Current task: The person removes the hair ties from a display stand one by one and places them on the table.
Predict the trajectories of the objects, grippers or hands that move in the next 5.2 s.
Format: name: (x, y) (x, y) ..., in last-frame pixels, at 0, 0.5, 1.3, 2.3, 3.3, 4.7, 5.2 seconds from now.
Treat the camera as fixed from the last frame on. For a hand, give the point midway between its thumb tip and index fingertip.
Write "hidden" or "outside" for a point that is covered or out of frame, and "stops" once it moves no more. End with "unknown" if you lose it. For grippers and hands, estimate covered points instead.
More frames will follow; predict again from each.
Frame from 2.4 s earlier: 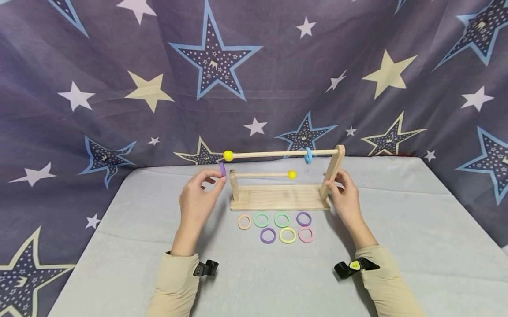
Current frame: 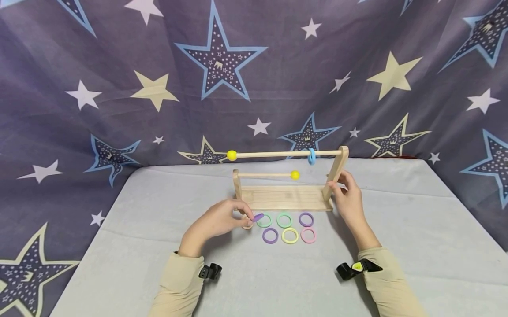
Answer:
purple hair tie: (258, 217) (256, 230) (255, 233) stops
left hand: (247, 222) (246, 231) (243, 235) (250, 222) (262, 205) (277, 178) (291, 168)

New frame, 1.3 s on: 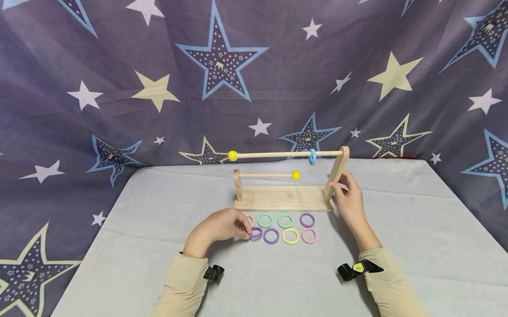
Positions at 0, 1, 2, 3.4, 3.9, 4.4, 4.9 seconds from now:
left hand: (244, 235) (250, 223) (262, 206) (278, 178) (291, 168) (303, 166) (309, 164)

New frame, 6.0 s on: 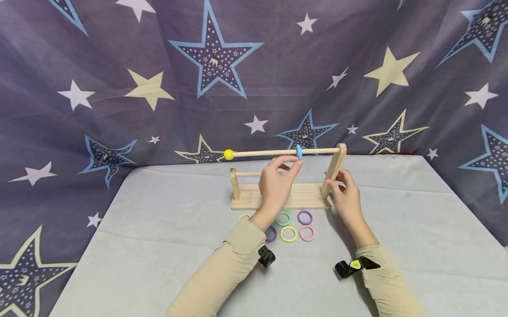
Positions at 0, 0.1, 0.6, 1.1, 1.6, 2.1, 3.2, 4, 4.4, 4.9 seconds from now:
blue hair tie: (299, 152) (297, 152) (289, 153) (278, 154) (268, 154) (258, 154) (237, 155) (227, 155) (222, 157) (222, 165)
left hand: (294, 159) (293, 159) (284, 159) (274, 160) (263, 160) (253, 160) (232, 161) (223, 162) (220, 163) (220, 172)

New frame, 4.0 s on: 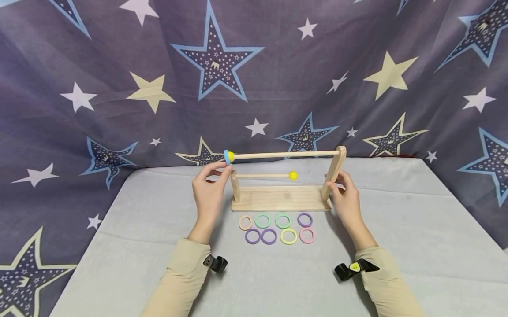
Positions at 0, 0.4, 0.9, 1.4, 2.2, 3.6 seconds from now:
blue hair tie: (228, 158) (223, 159) (223, 167) (228, 176) (234, 194) (232, 220)
left hand: (224, 164) (221, 165) (220, 174) (224, 185) (223, 199) (223, 220)

